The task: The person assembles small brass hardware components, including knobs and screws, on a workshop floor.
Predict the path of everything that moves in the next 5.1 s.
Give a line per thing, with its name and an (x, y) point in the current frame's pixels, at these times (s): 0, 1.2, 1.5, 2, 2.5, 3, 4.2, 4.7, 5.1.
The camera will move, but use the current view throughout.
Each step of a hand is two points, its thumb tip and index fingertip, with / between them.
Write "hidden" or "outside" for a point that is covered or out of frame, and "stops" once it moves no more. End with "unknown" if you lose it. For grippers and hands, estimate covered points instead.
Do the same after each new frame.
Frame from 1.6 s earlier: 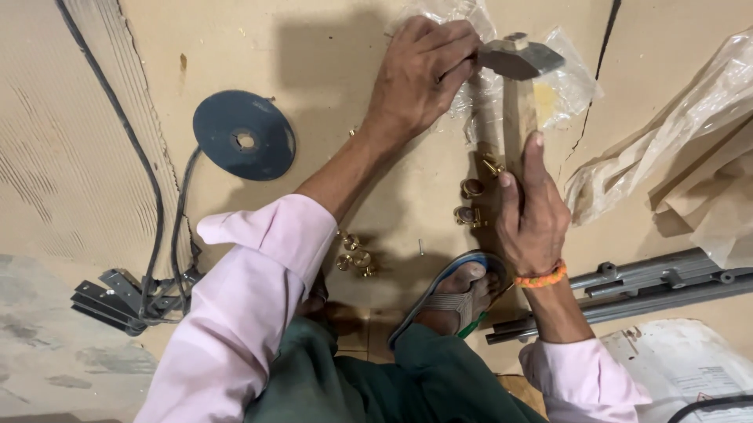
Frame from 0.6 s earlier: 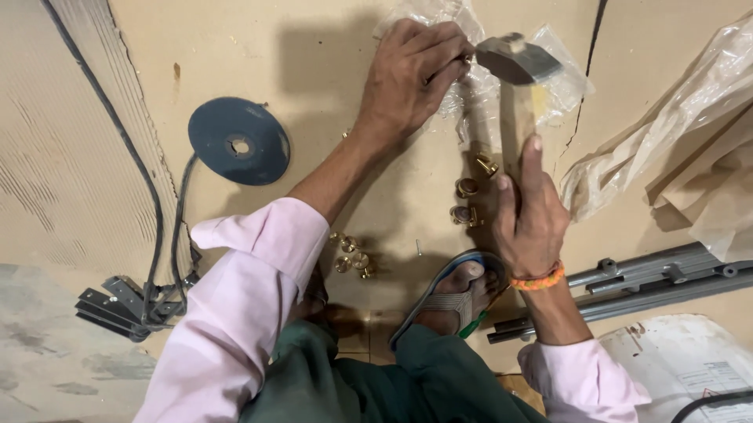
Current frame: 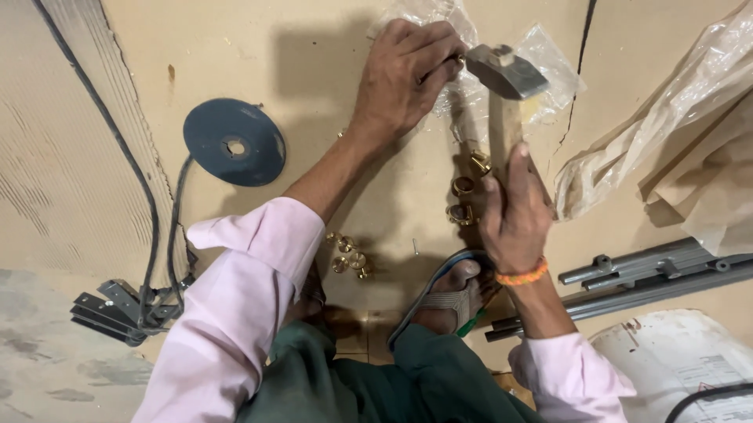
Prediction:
hammer with wooden handle: (507, 146) (562, 167) (563, 167) (567, 168) (576, 163) (601, 178) (194, 255) stops
brass knob with brown inset cap: (460, 59) (452, 61) (467, 70) (453, 90) (451, 92) (464, 139) (336, 276) (335, 282) (332, 285)
left hand: (450, 67)/(455, 40) (425, 50)/(464, 41) (440, 56)/(483, 47) (430, 67)/(468, 69) (435, 61)/(487, 64) (459, 171)/(484, 101) (255, 337)/(291, 251) (280, 335)/(311, 259) (279, 329)/(292, 282)
right hand: (492, 174)/(517, 137) (531, 211)/(576, 174) (530, 210)/(574, 173) (532, 212)/(577, 176) (542, 205)/(578, 176) (565, 192)/(582, 188) (371, 281)/(385, 231) (367, 288)/(372, 254) (365, 288)/(374, 258)

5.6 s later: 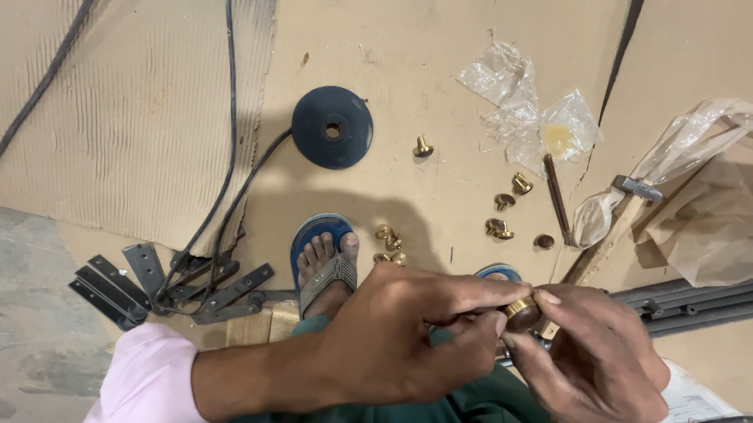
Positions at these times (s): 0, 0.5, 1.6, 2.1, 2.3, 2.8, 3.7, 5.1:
left hand: (488, 333)/(517, 287) (482, 336)/(514, 296) (483, 344)/(509, 305) (494, 312)/(488, 337) (483, 329)/(507, 312) (479, 347)/(504, 319) (507, 346)/(540, 311) (497, 331)/(527, 292)
right hand: (510, 327)/(552, 294) (506, 336)/(539, 303) (505, 338)/(536, 299) (502, 341)/(532, 300) (508, 339)/(543, 297) (504, 345)/(535, 307) (516, 341)/(563, 323) (530, 317)/(539, 314)

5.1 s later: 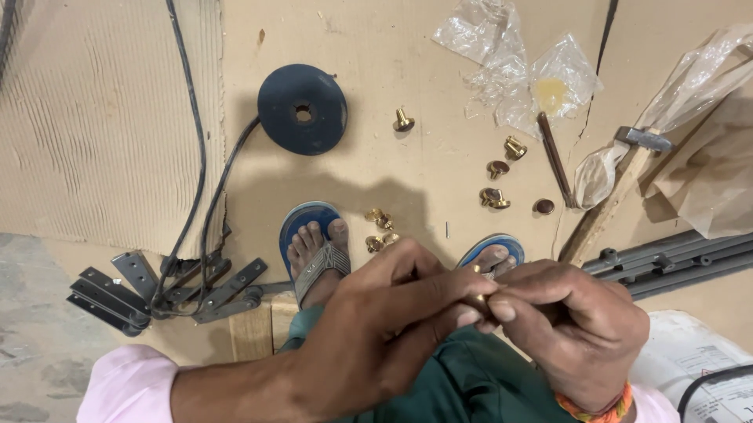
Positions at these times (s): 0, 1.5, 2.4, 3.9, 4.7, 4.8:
left hand: (460, 317)/(483, 274) (459, 312)/(478, 271) (456, 311)/(470, 269) (446, 319)/(455, 291) (452, 332)/(466, 298) (454, 332)/(468, 295)
right hand: (499, 296)/(508, 292) (496, 298)/(500, 286) (491, 301)/(500, 283) (482, 326)/(489, 283) (502, 322)/(525, 293) (500, 322)/(518, 296)

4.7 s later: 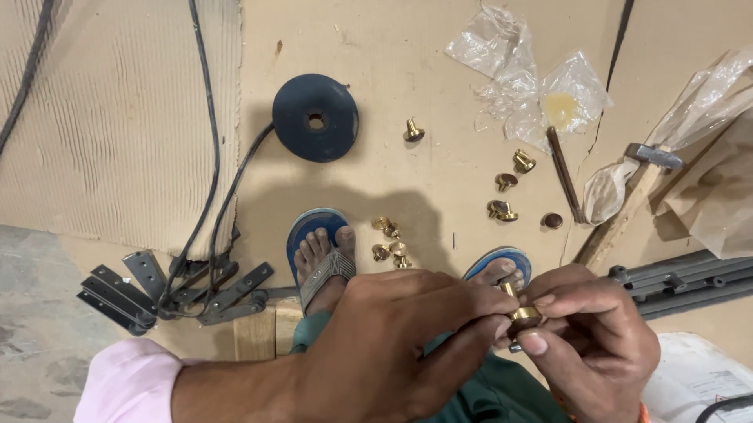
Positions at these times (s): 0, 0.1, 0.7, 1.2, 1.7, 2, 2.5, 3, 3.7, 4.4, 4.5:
brass knob with brown inset cap: (522, 314) (520, 312) (511, 310) (519, 310) (513, 312) (522, 306) (516, 302) (515, 300) (509, 302) (515, 292) (522, 298)
left hand: (489, 338)/(504, 306) (491, 339)/(505, 302) (486, 334)/(495, 292) (489, 334)/(488, 307) (487, 333)/(484, 311) (485, 324)/(495, 294) (508, 285)/(501, 290) (505, 284)/(491, 299) (497, 323)/(495, 286) (488, 289)/(505, 271) (491, 296)/(512, 271)
right hand: (529, 330)/(553, 302) (526, 330)/(547, 305) (516, 322)/(539, 304) (527, 325)/(549, 304) (522, 325)/(540, 306) (530, 325)/(543, 297) (507, 319)/(524, 280) (556, 293)/(531, 284) (522, 298)/(528, 295) (504, 314)/(527, 278) (514, 312)/(536, 285)

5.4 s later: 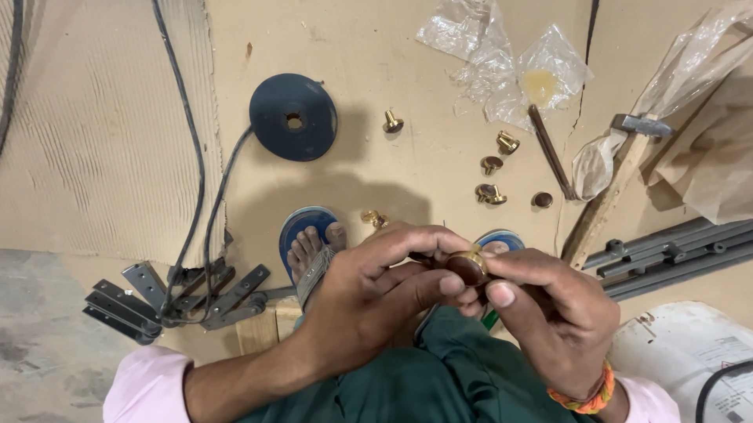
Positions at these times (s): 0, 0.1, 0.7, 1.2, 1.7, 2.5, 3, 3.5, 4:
brass knob with brown inset cap: (466, 268) (465, 268) (462, 275) (463, 278) stops
left hand: (444, 282)/(465, 245) (444, 282)/(466, 247) (450, 293)/(468, 262) (451, 292)/(466, 262) (448, 287)/(460, 251) (451, 296)/(462, 258) stops
right hand: (501, 285)/(492, 259) (497, 286)/(491, 263) (486, 288)/(491, 264) (488, 285)/(486, 268) (492, 284)/(485, 267) (488, 280)/(484, 266) (482, 286)/(483, 266) (490, 280)/(480, 268) (483, 291)/(479, 269)

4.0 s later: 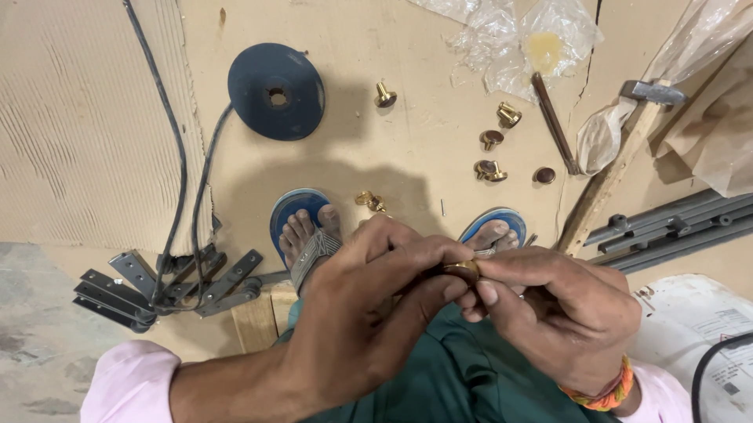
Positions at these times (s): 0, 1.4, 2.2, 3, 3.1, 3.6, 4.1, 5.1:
brass knob with brown inset cap: (460, 271) (461, 273) (463, 275) (460, 264) (459, 265) (463, 271) (459, 264) (453, 250)
left hand: (450, 288)/(459, 250) (451, 291)/(462, 259) (451, 292)/(466, 257) (450, 280)/(468, 245) (449, 283)/(466, 245) (455, 289)/(469, 254) (449, 283)/(465, 243) (432, 246)/(451, 232)
right hand: (488, 282)/(484, 258) (486, 275)/(484, 264) (488, 278)/(484, 263) (486, 276)/(483, 254) (488, 273)/(484, 255) (494, 277)/(492, 262) (489, 277)/(483, 253) (483, 278)/(470, 228)

